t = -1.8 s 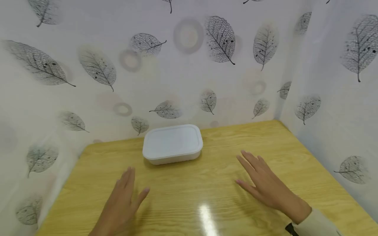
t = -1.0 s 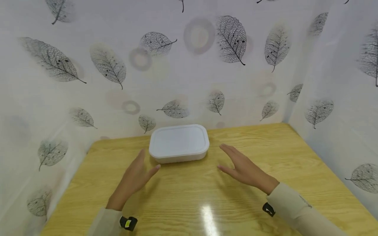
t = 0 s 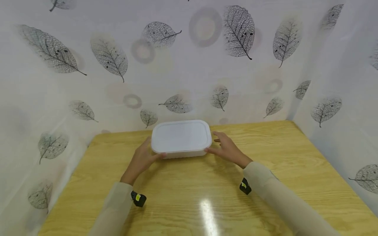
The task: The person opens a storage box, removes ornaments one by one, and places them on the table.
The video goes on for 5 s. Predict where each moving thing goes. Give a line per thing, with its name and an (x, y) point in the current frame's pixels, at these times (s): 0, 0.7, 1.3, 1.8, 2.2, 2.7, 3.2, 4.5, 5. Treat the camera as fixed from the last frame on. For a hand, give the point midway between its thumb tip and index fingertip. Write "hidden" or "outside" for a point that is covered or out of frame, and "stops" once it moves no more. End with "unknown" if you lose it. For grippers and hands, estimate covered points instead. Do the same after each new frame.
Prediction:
white plastic lid: (181, 136) (181, 136) (181, 136) (181, 136) (181, 135) (180, 134) (181, 139) (186, 165) (187, 173)
left hand: (159, 144) (159, 144) (160, 144) (159, 144) (159, 143) (158, 143) (157, 149) (156, 179) (157, 187)

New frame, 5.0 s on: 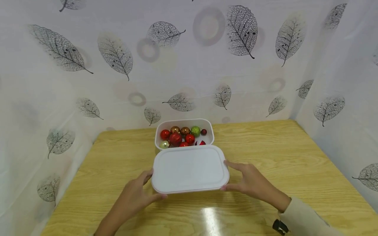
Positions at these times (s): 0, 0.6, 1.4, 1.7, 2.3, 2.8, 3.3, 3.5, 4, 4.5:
white plastic lid: (190, 169) (190, 175) (190, 177) stops
left hand: (160, 183) (160, 188) (162, 189) (162, 189) (161, 191) (162, 190) (154, 158) (153, 152) (154, 143) (156, 143)
right hand: (222, 175) (222, 181) (220, 182) (219, 182) (219, 184) (219, 184) (216, 158) (213, 150) (204, 142) (199, 140)

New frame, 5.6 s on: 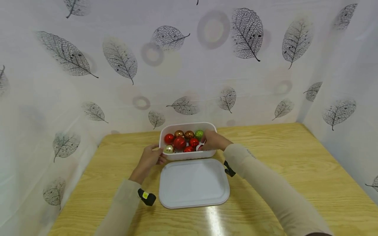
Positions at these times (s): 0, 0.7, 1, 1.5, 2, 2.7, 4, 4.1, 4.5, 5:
red and white ball ornament: (200, 147) (198, 147) (198, 148) (201, 144) (208, 137) (224, 135) (228, 143) stops
right hand: (201, 147) (198, 148) (197, 148) (200, 145) (206, 137) (223, 134) (228, 142) (228, 141) (228, 141) (230, 139)

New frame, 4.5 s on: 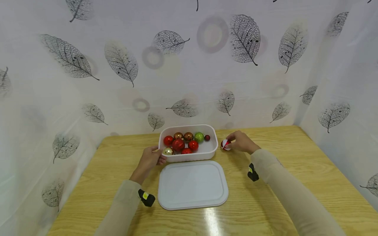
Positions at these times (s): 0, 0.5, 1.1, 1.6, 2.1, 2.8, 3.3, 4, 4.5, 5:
shiny red ball ornament: (193, 146) (193, 146) (193, 146) (193, 146) (193, 146) (193, 146) (193, 145) (193, 144) (195, 141) (201, 135)
right hand: (226, 143) (229, 141) (226, 134) (213, 133) (201, 139) (194, 144) (192, 145) (192, 144) (194, 142) (200, 134)

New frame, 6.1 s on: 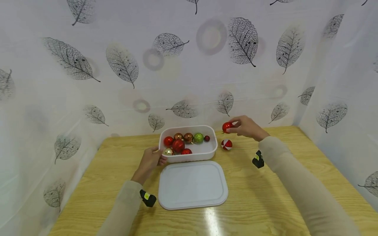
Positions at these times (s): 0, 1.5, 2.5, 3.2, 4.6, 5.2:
shiny red ball ornament: (227, 127) (241, 145) (241, 147) stops
right hand: (227, 127) (241, 144) (243, 141) (232, 129) (195, 144) (188, 150)

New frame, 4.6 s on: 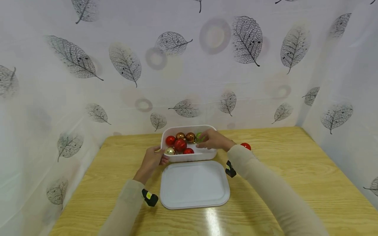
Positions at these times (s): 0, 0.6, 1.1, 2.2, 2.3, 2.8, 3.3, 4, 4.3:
matte red ball ornament: (188, 151) (188, 151) (188, 151) (193, 148) (194, 147) (200, 141) (210, 133) (234, 128) (244, 130)
right hand: (197, 144) (190, 149) (187, 152) (191, 146) (193, 145) (200, 138) (210, 131) (234, 126) (244, 129)

